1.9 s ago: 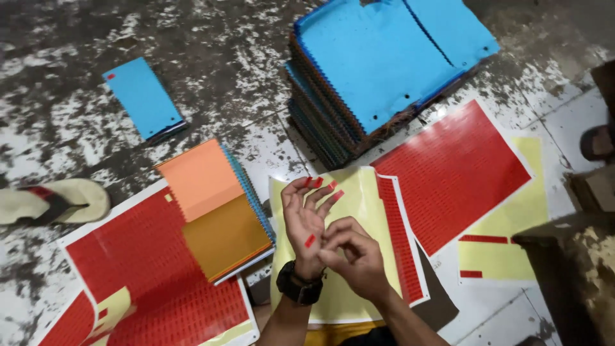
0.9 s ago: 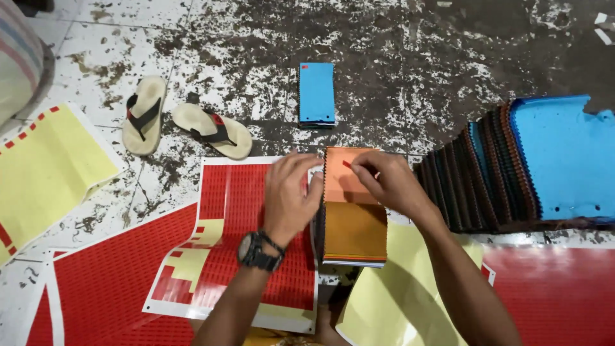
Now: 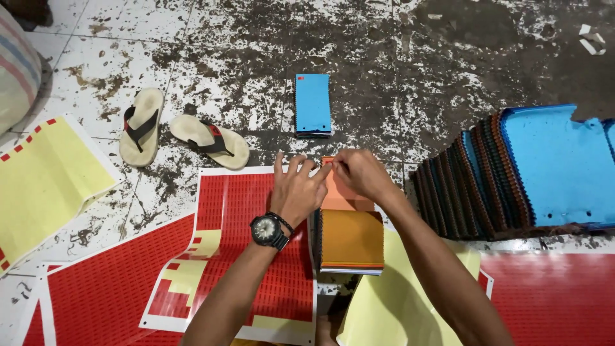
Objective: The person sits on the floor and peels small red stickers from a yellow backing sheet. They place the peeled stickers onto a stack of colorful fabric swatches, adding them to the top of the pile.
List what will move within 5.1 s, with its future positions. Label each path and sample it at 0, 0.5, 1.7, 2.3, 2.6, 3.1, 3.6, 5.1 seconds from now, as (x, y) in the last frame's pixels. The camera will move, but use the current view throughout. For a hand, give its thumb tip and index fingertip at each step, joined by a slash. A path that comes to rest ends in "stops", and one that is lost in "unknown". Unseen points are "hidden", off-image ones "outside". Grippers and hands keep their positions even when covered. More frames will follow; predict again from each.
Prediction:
left hand: (320, 180)/(327, 169) (317, 179)/(323, 161) (318, 169)/(321, 149) (319, 176)/(322, 146) (306, 174)/(317, 167) (313, 172)/(327, 166) (297, 165)/(311, 144) (311, 174)/(325, 168)
right hand: (337, 171)/(335, 169) (348, 164)/(344, 161) (338, 175)/(334, 174) (339, 172)/(334, 169) (339, 171)/(335, 170) (339, 172)/(342, 170) (343, 163)/(351, 164) (336, 172)/(334, 170)

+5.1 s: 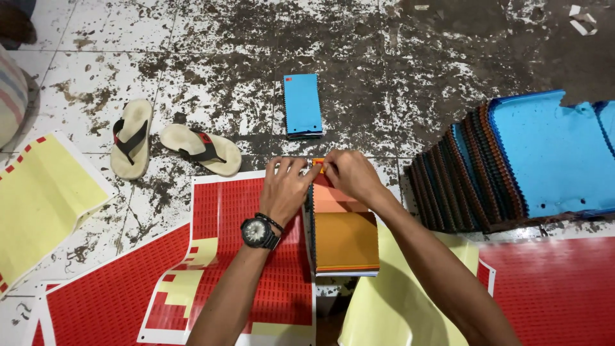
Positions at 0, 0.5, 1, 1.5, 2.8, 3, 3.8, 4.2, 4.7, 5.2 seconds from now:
small red sticker: hidden (300, 167) (318, 175) (318, 174) (321, 163) (320, 160) hidden hidden hidden hidden
small red sticker: hidden hidden hidden hidden hidden hidden (320, 181) (323, 164) (322, 163) hidden
left hand: (302, 175)/(316, 169) (289, 171)/(297, 149) (303, 165)/(308, 145) (304, 166)/(311, 149) (304, 176)/(318, 168) (290, 169)/(301, 151) (313, 144)/(316, 144) (302, 167)/(305, 161) (310, 180)/(319, 169) (306, 180)/(320, 169)
right hand: (328, 172)/(326, 170) (330, 161)/(338, 166) (330, 180)/(325, 175) (324, 182)/(320, 182) (333, 168)/(333, 161) (336, 163)/(338, 162) (326, 181)/(323, 180) (331, 169)/(330, 171) (328, 170)/(328, 171) (336, 172)/(338, 167)

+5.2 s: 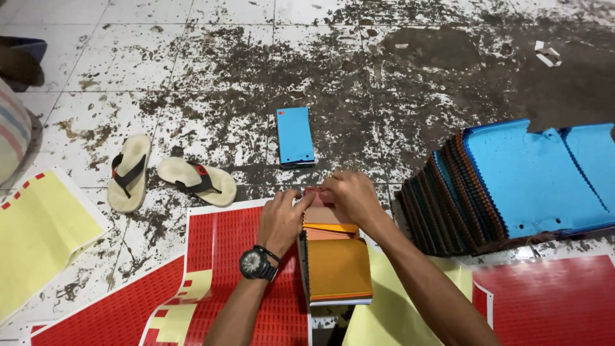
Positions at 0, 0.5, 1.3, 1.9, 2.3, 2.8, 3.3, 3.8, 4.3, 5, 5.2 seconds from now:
small red sticker: hidden (307, 212) (313, 194) (312, 191) hidden hidden hidden hidden hidden hidden hidden
left hand: (297, 208)/(311, 197) (304, 172)/(316, 167) (288, 191)/(295, 188) (297, 201)/(312, 195) (298, 204)/(309, 194) (294, 208)/(302, 202) (289, 194)/(294, 188) (312, 193)/(318, 190) (310, 201)/(317, 190) (330, 199)/(348, 191) (330, 199)/(349, 190)
right hand: (326, 199)/(328, 195) (315, 214)/(308, 206) (320, 198)/(317, 198) (319, 199)/(318, 199) (328, 196)/(325, 184) (324, 223)/(327, 204) (327, 203)/(323, 187) (344, 224)/(335, 221) (342, 287)/(336, 277) (339, 294)/(340, 280) (341, 293)/(342, 278)

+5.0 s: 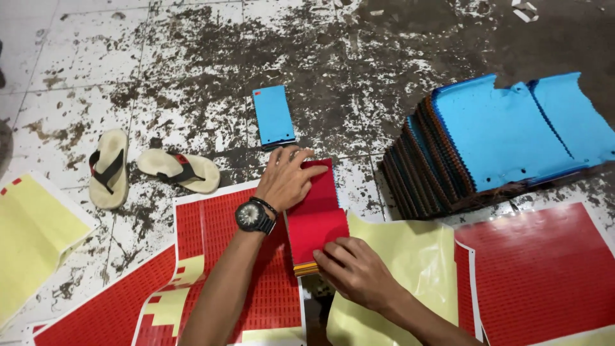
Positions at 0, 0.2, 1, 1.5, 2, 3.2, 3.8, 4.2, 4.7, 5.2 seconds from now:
yellow backing sheet with red sticker strip: (402, 284) (402, 284) (404, 298) (408, 307) (405, 307) (413, 308) (414, 307) (414, 308) (411, 308) (419, 305)
left hand: (305, 177)/(323, 167) (307, 178)/(324, 166) (461, 278)/(472, 269) (445, 301)/(442, 263) (444, 286)/(456, 264) (444, 267)/(460, 254) (443, 268)/(461, 246) (441, 271)/(460, 244) (443, 262)/(430, 230) (452, 262)/(428, 225)
right hand: (318, 268)/(317, 254) (320, 267)/(319, 253) (476, 283)/(477, 273) (467, 277)/(462, 270) (448, 269)/(457, 270) (447, 266)/(454, 266) (451, 266)/(453, 266) (465, 266)/(459, 264) (448, 261)/(454, 262) (456, 270)/(449, 262)

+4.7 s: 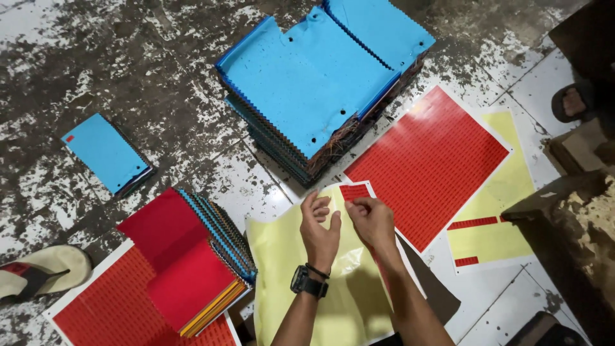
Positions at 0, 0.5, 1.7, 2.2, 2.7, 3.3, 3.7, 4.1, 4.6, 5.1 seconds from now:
small red sticker: hidden hidden (322, 200) hidden hidden hidden hidden (300, 205) (290, 209) (290, 208)
small red sticker: hidden hidden hidden hidden hidden hidden (344, 188) (292, 235) (299, 237) (302, 237)
left hand: (337, 215)/(315, 193) (342, 214)/(310, 189) (337, 216)/(293, 192) (327, 216)/(288, 196) (304, 210)/(275, 203) (308, 212)/(279, 199) (306, 214)/(281, 200) (276, 206)/(268, 199) (280, 209)/(268, 200) (283, 208)/(270, 199)
right hand: (346, 208)/(353, 204) (350, 218)/(344, 212) (342, 222)/(338, 216) (344, 199)/(350, 196) (334, 215)/(337, 213) (341, 193)/(347, 192) (342, 194)/(346, 194) (308, 244)/(309, 238) (345, 191)/(351, 189) (341, 190)/(344, 188)

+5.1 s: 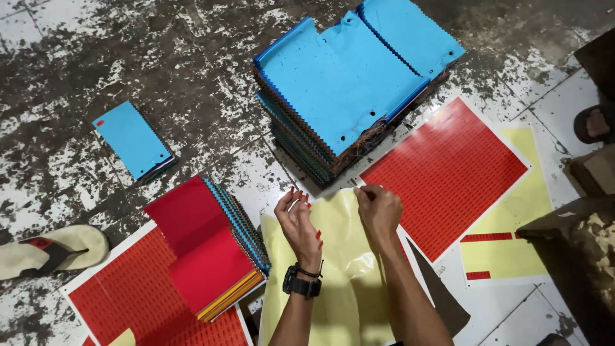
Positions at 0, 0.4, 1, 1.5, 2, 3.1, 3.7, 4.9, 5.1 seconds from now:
multicolored fabric swatch book: (206, 246) (206, 246) (206, 246) (206, 246) (206, 246) (214, 240) (200, 248) (215, 238) (214, 238)
yellow backing sheet with red sticker strip: (343, 269) (332, 258) stops
small red sticker: (308, 206) (304, 196) (130, 254) (125, 260) (149, 215) (152, 211) hidden hidden hidden
small red sticker: (306, 197) (294, 185) hidden hidden hidden hidden (135, 220) (155, 208) (152, 209)
small red sticker: (300, 194) (284, 186) hidden hidden hidden hidden hidden hidden hidden
small red sticker: (292, 190) (268, 183) hidden hidden hidden hidden hidden hidden hidden
small red sticker: (318, 235) (290, 228) hidden hidden hidden hidden hidden hidden hidden
small red sticker: (320, 244) (295, 239) (140, 321) (137, 309) hidden hidden hidden hidden hidden
left hand: (302, 205)/(290, 195) (274, 198)/(269, 188) (98, 270)/(129, 254) (105, 268)/(127, 259) (140, 245)/(141, 233) (148, 234)/(153, 214) (116, 238)/(110, 214) (143, 230)/(152, 215) (142, 229)/(153, 215)
right hand: (357, 193)/(360, 191) (303, 249)/(303, 245) (168, 235)/(161, 229) (137, 257)/(131, 259) (159, 216)/(162, 214) (175, 197)/(161, 186) (153, 222)/(145, 217) (172, 212)/(174, 208) (177, 197)/(166, 182)

